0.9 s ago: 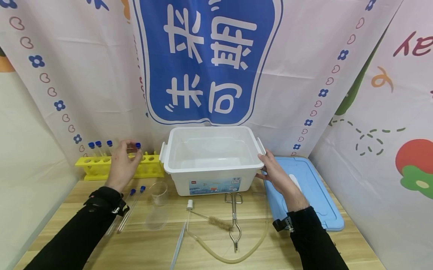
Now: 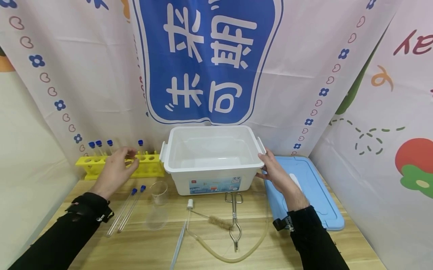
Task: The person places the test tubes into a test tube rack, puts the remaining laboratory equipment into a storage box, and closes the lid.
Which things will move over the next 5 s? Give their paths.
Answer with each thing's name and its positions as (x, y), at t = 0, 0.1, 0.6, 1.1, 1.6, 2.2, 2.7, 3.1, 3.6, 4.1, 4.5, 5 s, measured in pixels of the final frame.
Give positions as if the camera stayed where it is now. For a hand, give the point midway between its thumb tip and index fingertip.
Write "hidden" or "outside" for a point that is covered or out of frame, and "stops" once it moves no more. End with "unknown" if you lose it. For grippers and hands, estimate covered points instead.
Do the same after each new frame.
clear test tube with blue cap: (121, 213) (121, 213) (121, 213) (121, 213) (119, 214) (115, 206) (113, 196) (116, 188) (124, 173) (129, 164) (133, 157) (138, 149)
left hand: (132, 157) (132, 159) (134, 172) (130, 188) (129, 193) (128, 187) (126, 177) (127, 167) (127, 153) (128, 145) (129, 139) (128, 134)

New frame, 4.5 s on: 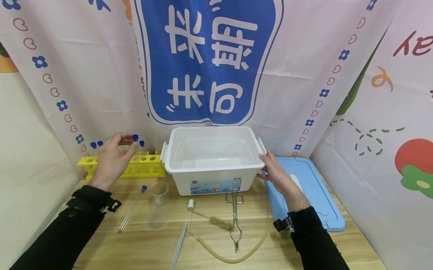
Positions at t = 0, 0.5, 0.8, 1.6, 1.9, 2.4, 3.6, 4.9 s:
clear test tube with blue cap: (134, 157) (139, 150) (143, 147) (148, 149) (150, 152) (151, 155) stops
left hand: (130, 139) (129, 134) (131, 135) (138, 139) (140, 141) (142, 145) (140, 152) (141, 188)

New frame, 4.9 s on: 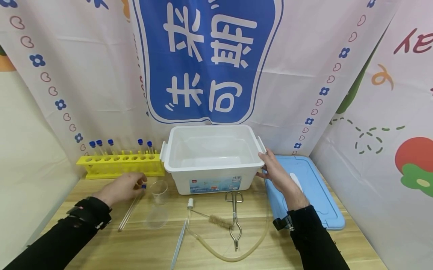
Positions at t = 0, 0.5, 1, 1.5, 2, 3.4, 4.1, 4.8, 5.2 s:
clear test tube with blue cap: (132, 208) (129, 208) (127, 197) (128, 184) (127, 171) (125, 146) (131, 151) (133, 154) (133, 155)
left hand: (140, 187) (140, 190) (140, 177) (138, 164) (132, 153) (117, 132) (122, 141) (124, 145) (124, 146)

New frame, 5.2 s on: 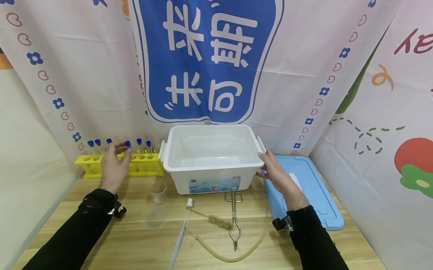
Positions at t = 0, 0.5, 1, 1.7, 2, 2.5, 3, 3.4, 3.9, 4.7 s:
small clear plastic beaker: (158, 191) (158, 191) (158, 191) (158, 191) (158, 191) (153, 191) (148, 185) (145, 171) (145, 158) (164, 150)
left hand: (123, 146) (121, 146) (138, 158) (149, 175) (152, 183) (149, 185) (142, 176) (138, 164) (137, 148) (160, 142)

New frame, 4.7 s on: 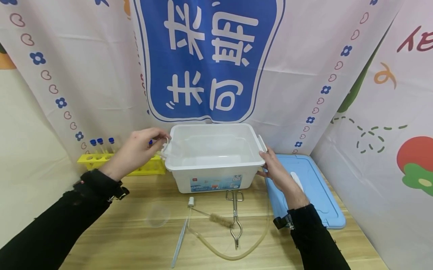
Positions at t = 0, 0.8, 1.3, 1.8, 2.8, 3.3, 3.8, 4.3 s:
small clear plastic beaker: (165, 149) (190, 152) (194, 157) (193, 162) hidden hidden hidden hidden
left hand: (162, 141) (187, 149) (193, 153) (191, 167) (189, 171) (195, 166) (198, 160) (195, 147)

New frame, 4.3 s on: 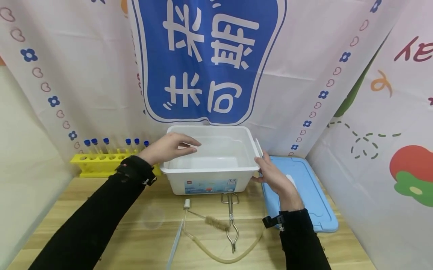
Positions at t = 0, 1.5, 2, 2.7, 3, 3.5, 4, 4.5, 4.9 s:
clear round petri dish: (154, 217) (153, 216) (152, 204) (144, 179) (141, 168) (143, 151) (154, 140) (173, 142) (177, 147)
left hand: (192, 149) (149, 207) (148, 197) (133, 176) (129, 168) (126, 151) (141, 138) (162, 139) (171, 141)

